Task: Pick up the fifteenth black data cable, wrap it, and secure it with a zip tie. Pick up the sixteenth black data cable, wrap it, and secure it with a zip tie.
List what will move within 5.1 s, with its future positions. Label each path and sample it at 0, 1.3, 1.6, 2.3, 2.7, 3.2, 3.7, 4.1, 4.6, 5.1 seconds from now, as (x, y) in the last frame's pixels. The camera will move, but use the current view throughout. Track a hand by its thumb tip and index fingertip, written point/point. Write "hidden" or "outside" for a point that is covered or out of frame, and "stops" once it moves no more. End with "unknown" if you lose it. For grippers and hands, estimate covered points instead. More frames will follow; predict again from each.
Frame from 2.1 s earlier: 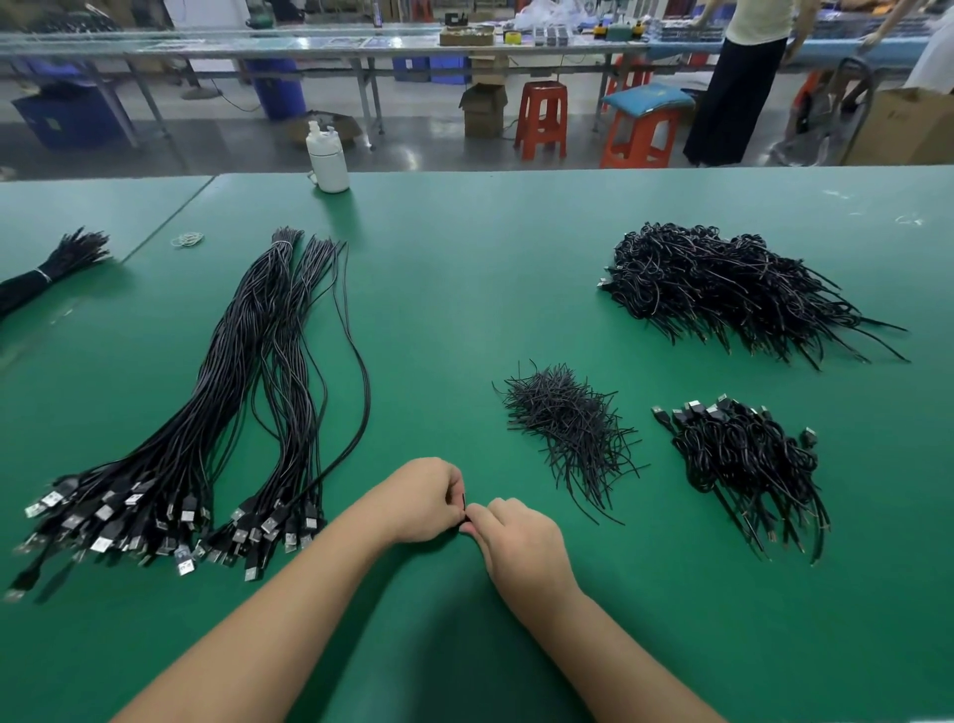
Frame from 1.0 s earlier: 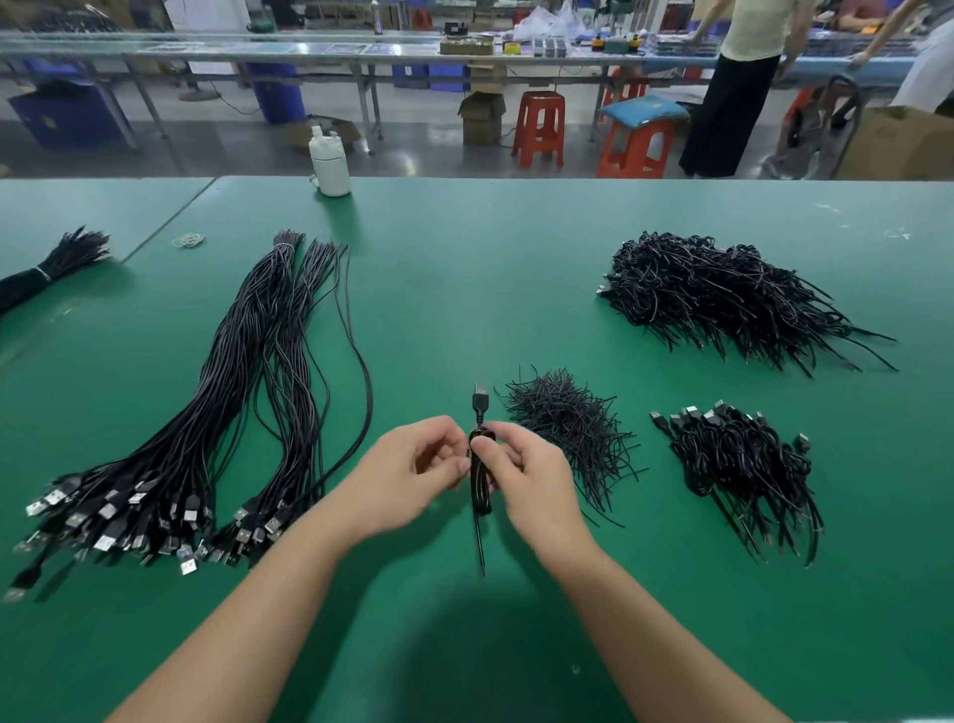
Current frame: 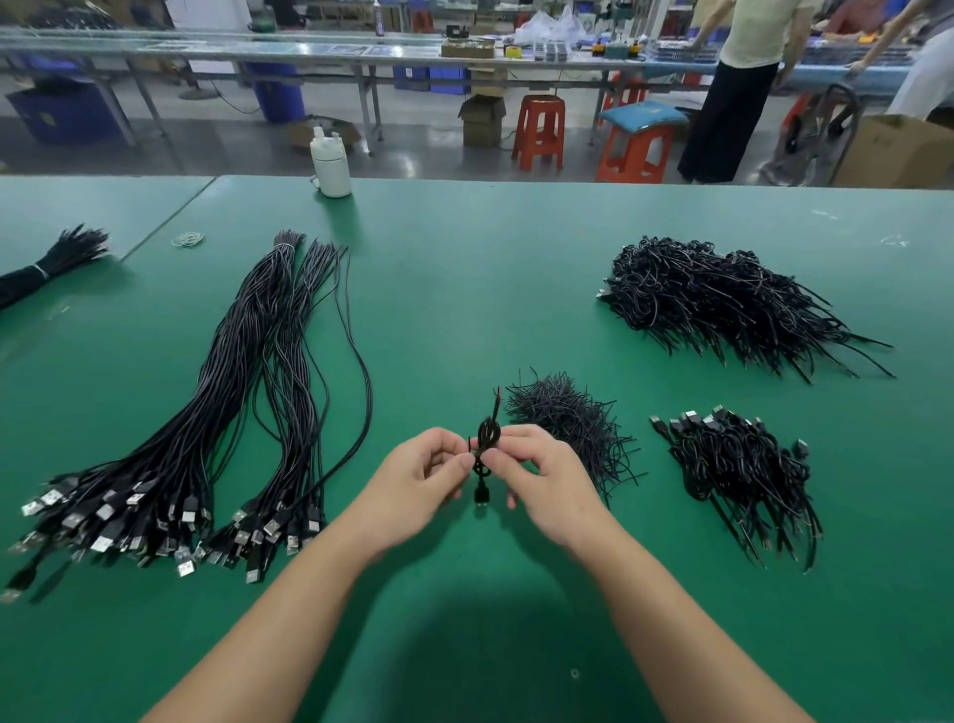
black USB data cable: (484, 450) (498, 464) (499, 446) (587, 450) (671, 443) (690, 432) hidden hidden hidden hidden
black USB data cable: (367, 402) (367, 402) (367, 402) (367, 402) (367, 402) (367, 402) (364, 408) (400, 429) (421, 432) (421, 429)
left hand: (468, 457)/(467, 466) (460, 456)/(479, 450) (484, 438)/(484, 448) (456, 449)/(462, 453) (385, 484)/(390, 473) (384, 483)/(391, 473) (314, 471)/(319, 472) (419, 453)/(431, 456) (415, 390)/(450, 411) (437, 411)/(482, 424)
right hand: (483, 453)/(470, 450) (492, 450)/(482, 466) (501, 442)/(495, 433) (579, 430)/(582, 447) (659, 460)/(687, 473) (677, 446)/(709, 447) (493, 451)/(512, 468) (424, 494)/(413, 435) (444, 456)/(436, 477) (438, 442)/(428, 481)

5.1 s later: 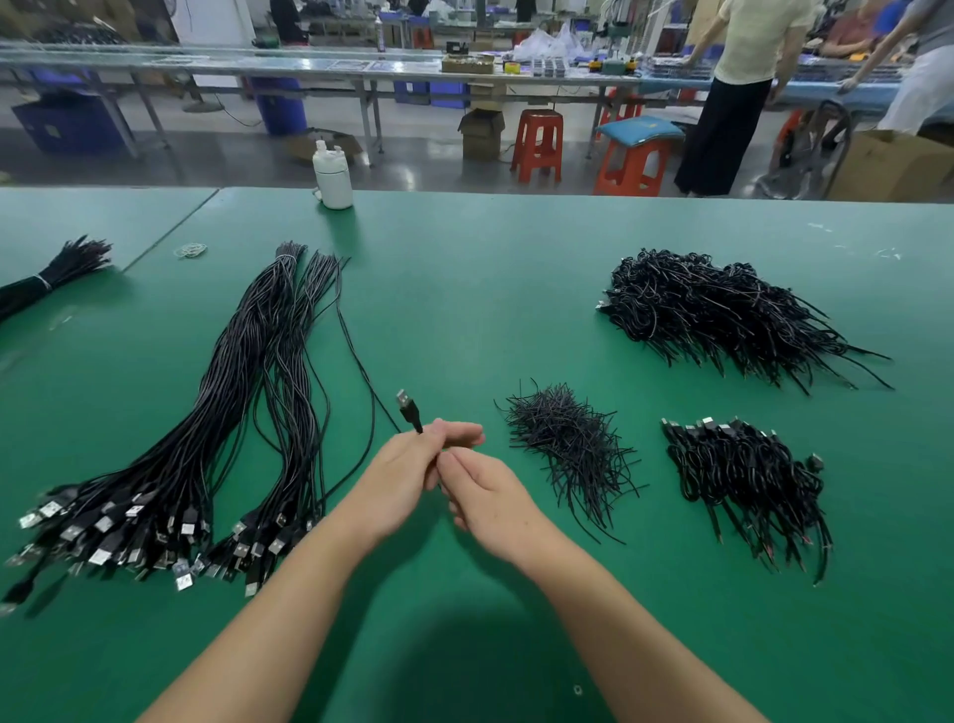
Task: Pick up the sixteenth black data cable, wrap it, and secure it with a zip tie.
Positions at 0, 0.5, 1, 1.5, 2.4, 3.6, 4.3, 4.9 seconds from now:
black USB data cable: (425, 441) (452, 466) (432, 461) (426, 423) (451, 459) (470, 475) (489, 466) (477, 472)
left hand: (439, 422)/(484, 436) (465, 474)/(472, 522) (469, 443)/(478, 504) (429, 380)/(468, 394) (452, 410)/(470, 435) (495, 469)/(502, 515) (487, 440)/(482, 479) (488, 474)/(472, 486)
right hand: (440, 454)/(430, 494) (468, 443)/(472, 479) (490, 448)/(507, 490) (471, 462)/(489, 500) (454, 489)/(451, 488) (453, 511)/(464, 494) (483, 482)/(485, 467) (476, 502)/(457, 468)

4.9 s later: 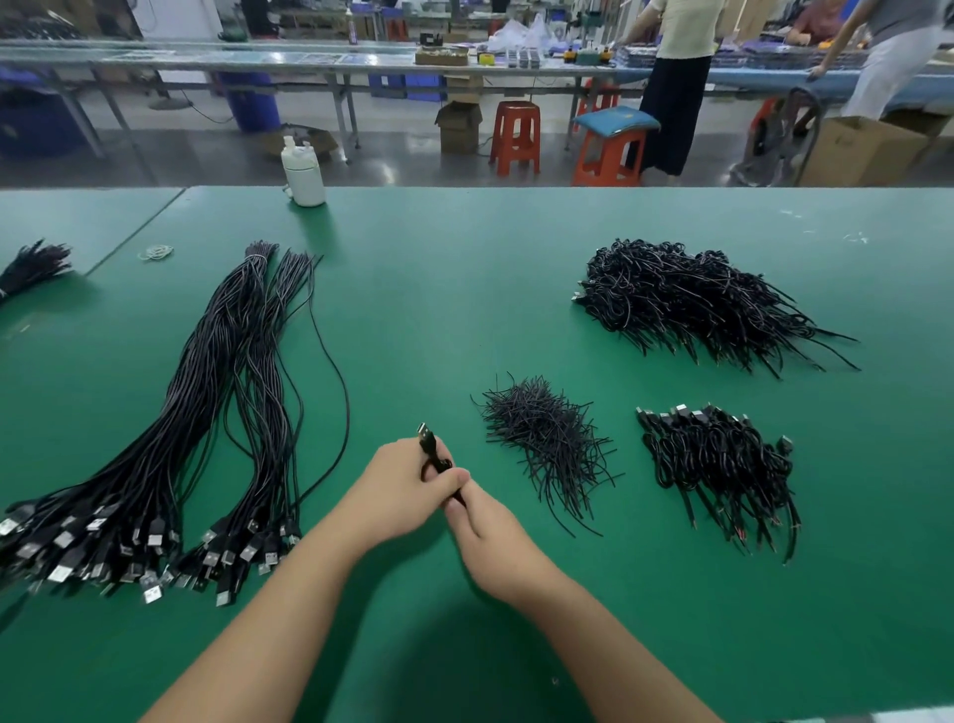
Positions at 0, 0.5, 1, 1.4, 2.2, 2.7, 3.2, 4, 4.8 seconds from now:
black USB data cable: (446, 470) (462, 471) (448, 490) (445, 495) (478, 475) (483, 471) (495, 467) (489, 470) (478, 488)
short black twist tie: hidden hidden hidden hidden (494, 398) (492, 470) (487, 483) hidden (480, 475)
left hand: (461, 470)/(445, 484) (479, 447)/(455, 418) (533, 503)/(554, 512) (539, 496)/(550, 507) (488, 403)/(497, 393) (469, 478)/(480, 466) (477, 489)/(477, 481) (466, 479)/(484, 487) (465, 476)/(473, 484)
right hand: (449, 499)/(431, 465) (469, 501)/(478, 515) (488, 586)/(525, 523) (498, 574)/(501, 531) (481, 489)/(488, 508) (486, 489)/(484, 501) (499, 482)/(499, 486) (487, 484)/(501, 506) (478, 492)/(480, 508)

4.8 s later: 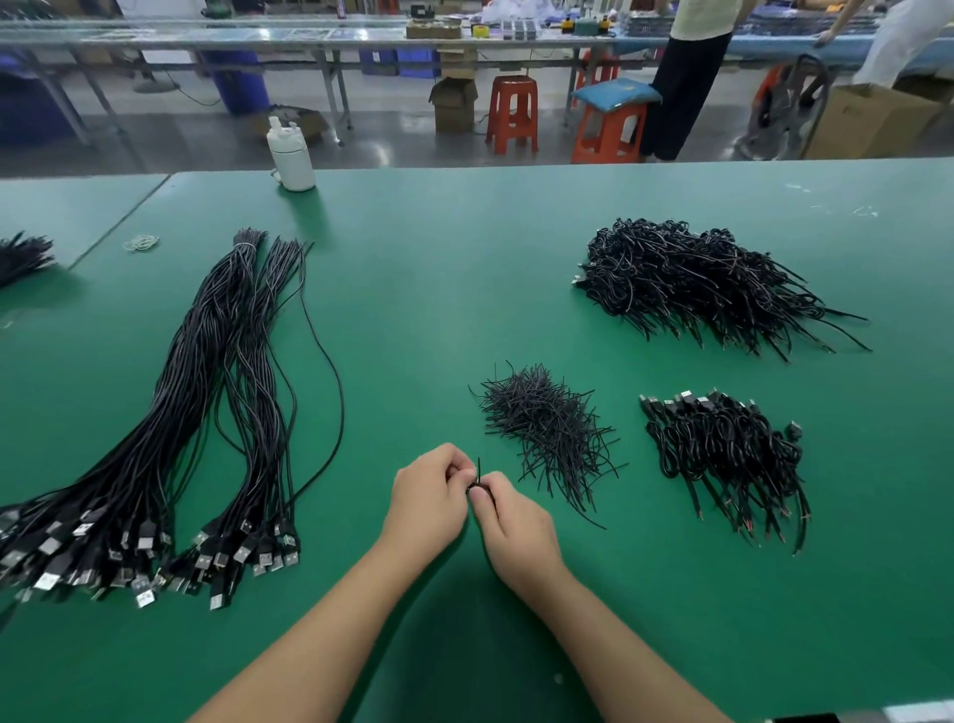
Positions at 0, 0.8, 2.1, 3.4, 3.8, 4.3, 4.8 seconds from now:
black USB data cable: (477, 483) (452, 513) (458, 527) (467, 462) (459, 476) (468, 468) (474, 488)
short black twist tie: (479, 470) (455, 510) (451, 524) (449, 465) (456, 471) (452, 459) (462, 454)
left hand: (463, 470)/(472, 479) (468, 482)/(459, 510) (448, 518)/(447, 519) (443, 469)/(445, 471) (446, 468)/(445, 474) (442, 460)/(444, 464) (435, 476)/(457, 474)
right hand: (477, 487)/(480, 503) (461, 526)/(472, 538) (478, 515)/(457, 489) (455, 479)/(449, 466) (462, 465)/(456, 478) (459, 480)/(448, 461) (469, 463)/(458, 491)

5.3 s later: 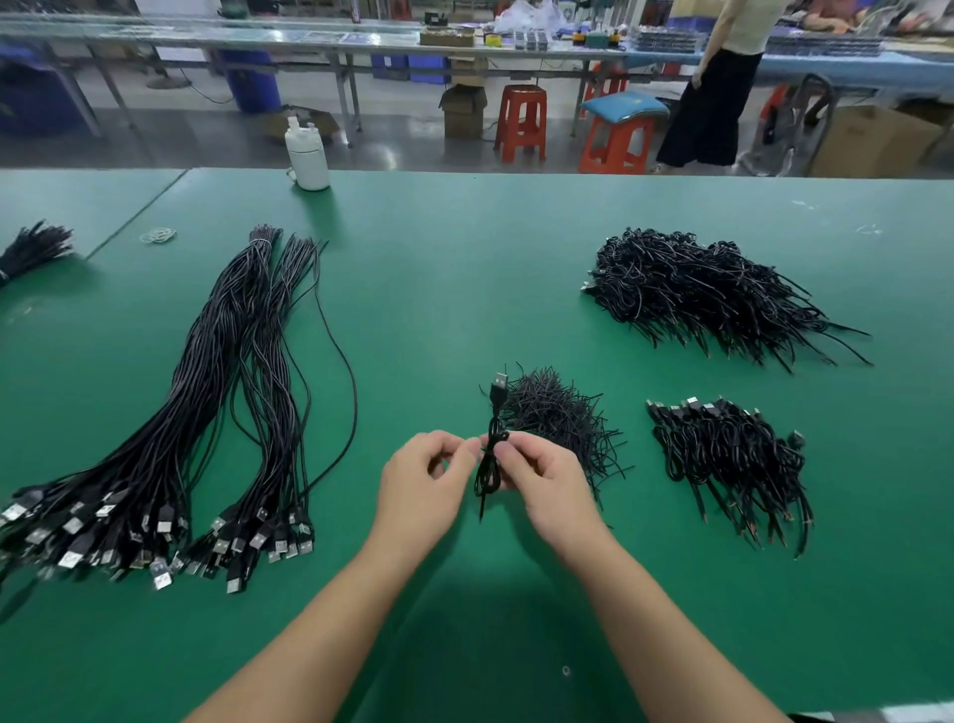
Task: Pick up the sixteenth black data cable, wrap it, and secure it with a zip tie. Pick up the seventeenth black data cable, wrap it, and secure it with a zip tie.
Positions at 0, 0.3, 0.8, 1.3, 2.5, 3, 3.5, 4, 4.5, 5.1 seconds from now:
black USB data cable: (490, 455) (487, 456) (489, 468) (489, 477) (685, 420) hidden hidden hidden hidden hidden
black USB data cable: (355, 395) (355, 395) (355, 395) (355, 395) (355, 395) (355, 395) (352, 408) (420, 412) (404, 417) (437, 408)
short black twist tie: (489, 444) (486, 453) (489, 455) (490, 464) hidden hidden hidden hidden hidden hidden
left hand: (476, 441)/(474, 460) (479, 458)/(479, 461) (471, 453)/(476, 451) (457, 459)/(478, 457) (380, 477)/(381, 473) (375, 480)/(372, 472) (361, 468)/(375, 455) (387, 453)/(378, 445) (340, 516)/(341, 479) (408, 467)/(398, 470)
right hand: (497, 448)/(479, 446) (491, 456)/(484, 443) (486, 452)/(473, 462) (493, 449)/(475, 478) (667, 429)/(708, 443) (495, 450)/(498, 468) (477, 492)/(473, 483) (478, 492)/(474, 481) (478, 491)/(473, 481) (470, 495)/(474, 460)

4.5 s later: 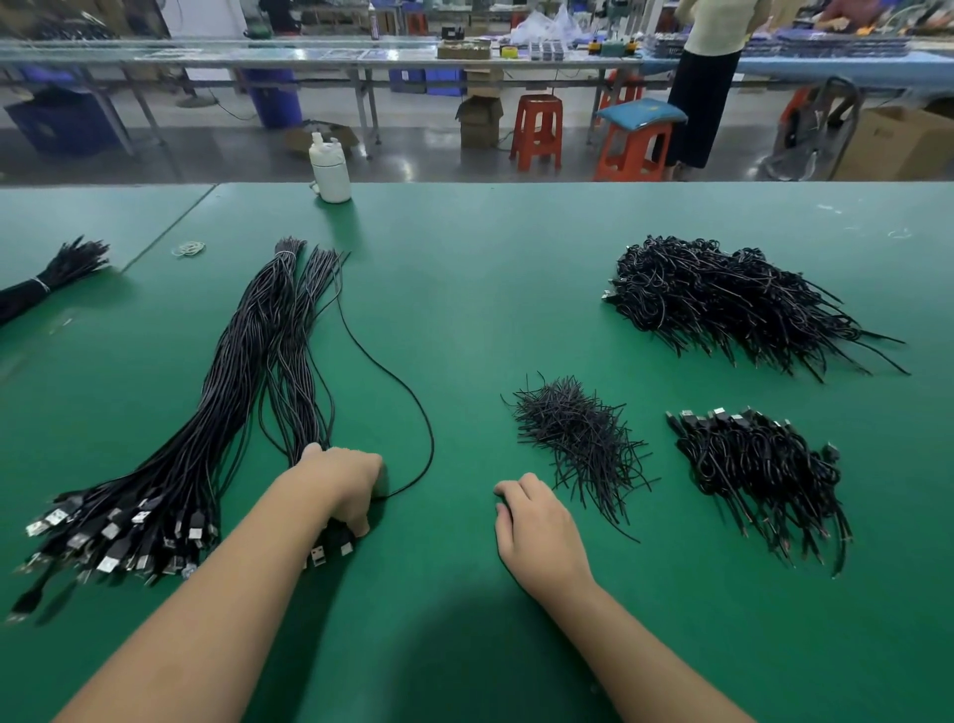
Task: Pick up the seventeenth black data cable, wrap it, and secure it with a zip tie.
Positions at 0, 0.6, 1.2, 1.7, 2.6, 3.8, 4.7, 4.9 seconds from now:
black USB data cable: (429, 428) (463, 419) (472, 448) (474, 452) (439, 451) (395, 432) (436, 451) (442, 457)
left hand: (364, 526)/(365, 488) (432, 477)/(422, 480) (489, 457)/(506, 459) (497, 474)/(522, 473) (429, 446)/(459, 459) (387, 392)/(421, 393) (430, 413)/(455, 427) (440, 418)/(459, 440)
right hand: (501, 502)/(496, 492) (494, 506)/(498, 470) (510, 490)/(513, 513) (501, 496)/(506, 519) (463, 459)/(472, 494) (442, 489)/(448, 525) (452, 484)/(452, 521) (449, 500)/(445, 465)

